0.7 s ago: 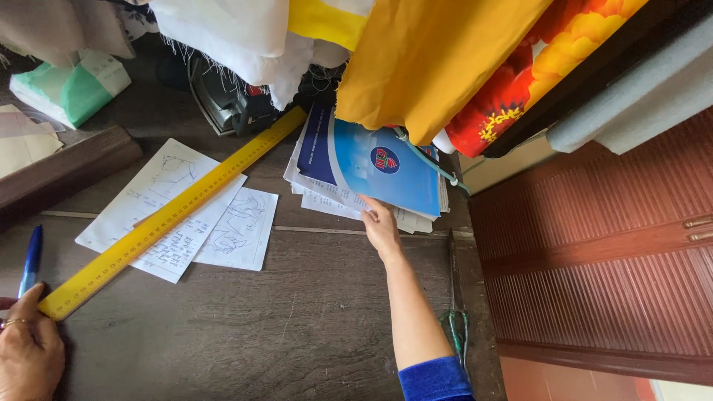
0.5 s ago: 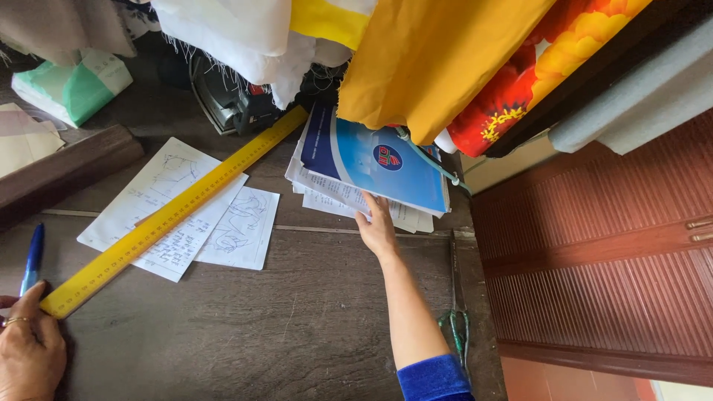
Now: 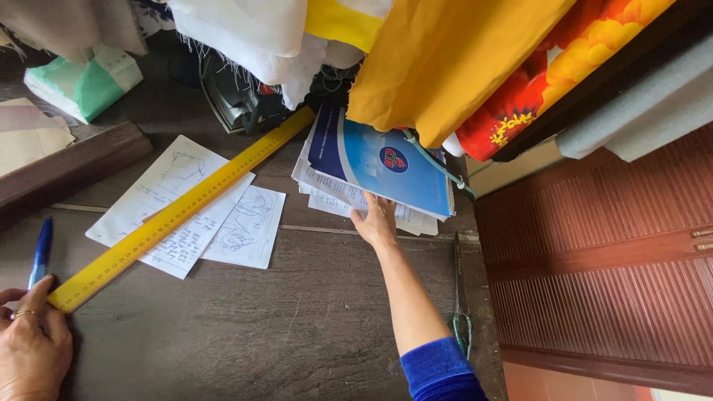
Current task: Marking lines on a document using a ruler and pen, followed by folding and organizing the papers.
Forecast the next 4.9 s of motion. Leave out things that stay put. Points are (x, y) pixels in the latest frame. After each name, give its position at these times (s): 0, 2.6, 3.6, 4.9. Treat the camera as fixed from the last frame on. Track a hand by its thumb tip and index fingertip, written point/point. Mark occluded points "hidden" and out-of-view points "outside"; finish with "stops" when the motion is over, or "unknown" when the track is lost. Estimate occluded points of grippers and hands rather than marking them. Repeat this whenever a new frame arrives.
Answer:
blue booklet with stack of papers: (381, 165) hidden (372, 160) (373, 148)
left hand: (47, 309)/(51, 279) (39, 314)/(35, 288) (53, 300)/(54, 270) (59, 303)/(56, 273)

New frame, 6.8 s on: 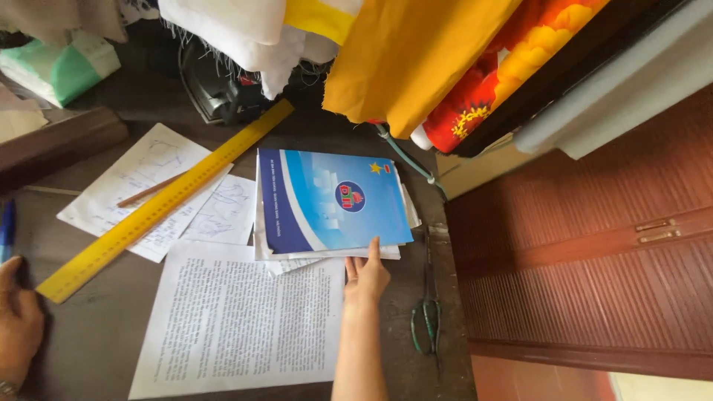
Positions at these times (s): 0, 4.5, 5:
blue booklet with stack of papers: (334, 203) hidden (301, 212)

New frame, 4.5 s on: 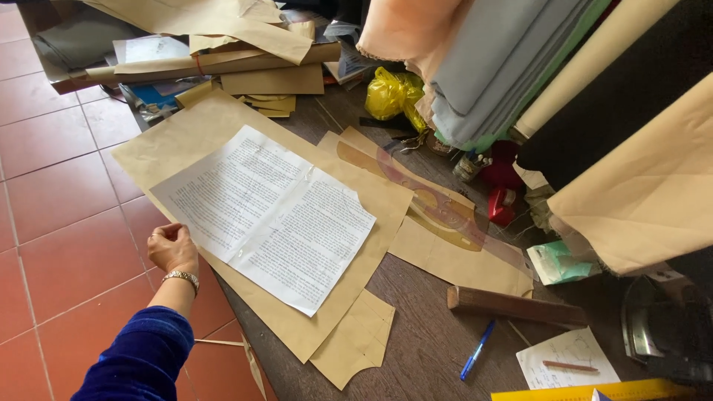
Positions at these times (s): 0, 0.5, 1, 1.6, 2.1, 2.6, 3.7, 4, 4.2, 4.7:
large taped printed pattern sheet: (267, 217) (293, 252) (331, 304) (354, 344) (363, 338) (367, 339) (360, 342) (362, 341) (371, 353) (371, 353)

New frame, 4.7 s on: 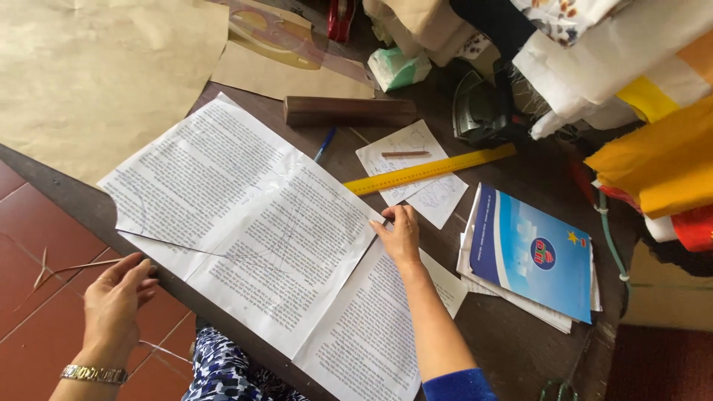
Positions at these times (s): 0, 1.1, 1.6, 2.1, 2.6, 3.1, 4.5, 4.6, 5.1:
blue booklet with stack of papers: (531, 256) (531, 256) (537, 230) (578, 246) stops
single printed sheet: (377, 323) (382, 311) (382, 311) (378, 327) (378, 349) (397, 348) (368, 362) (370, 365) (362, 369)
large taped printed pattern sheet: (245, 221) (245, 221) (245, 221) (240, 215) (281, 236) (451, 213) (458, 222) stops
right hand: (373, 223)/(386, 216) (525, 304)/(515, 319) (511, 250)/(506, 257) (412, 271)/(429, 258) (448, 304)/(448, 301) (497, 362)/(488, 356) (466, 377)/(465, 400) (467, 377)/outside (463, 383)/outside

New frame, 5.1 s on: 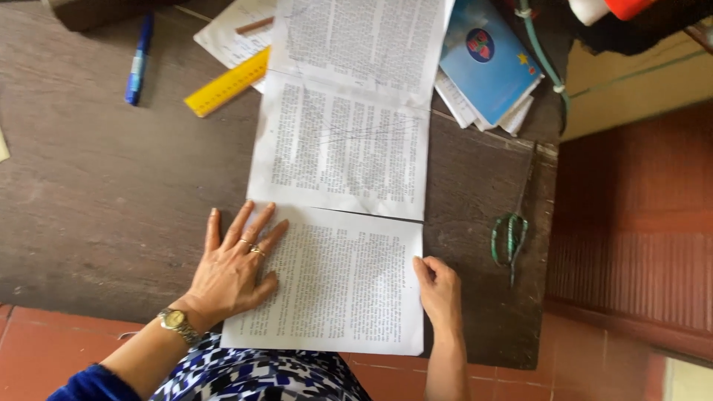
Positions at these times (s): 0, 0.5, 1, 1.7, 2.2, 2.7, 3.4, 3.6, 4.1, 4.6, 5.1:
left hand: (277, 278)/(284, 221) (284, 269)/(286, 223) (287, 265)/(290, 219) (315, 248)/(322, 211) (316, 246)/(323, 210) (307, 249)/(328, 219) (335, 245)/(352, 221) (333, 245)/(351, 222) stops
right hand: (416, 260)/(422, 280) (414, 248)/(428, 243) (353, 233)/(362, 203) (352, 234)/(367, 204) (359, 232)/(380, 204) (359, 232)/(381, 206) (358, 234)/(377, 208) stops

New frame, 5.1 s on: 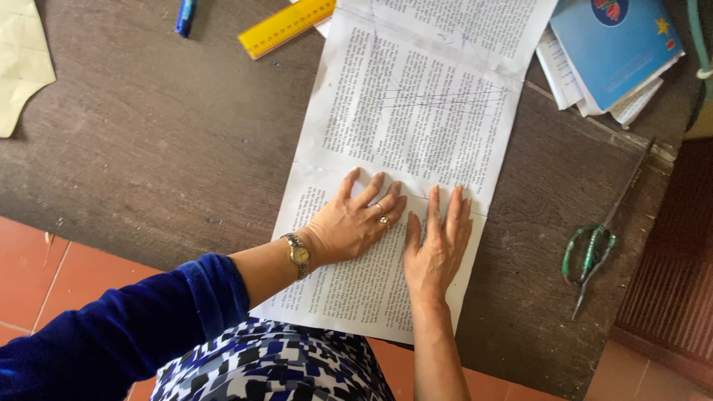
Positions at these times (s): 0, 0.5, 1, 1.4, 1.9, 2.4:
left hand: (379, 228)/(400, 206) (379, 228)/(401, 203) (380, 229)/(399, 207) (433, 292)/(417, 293) stops

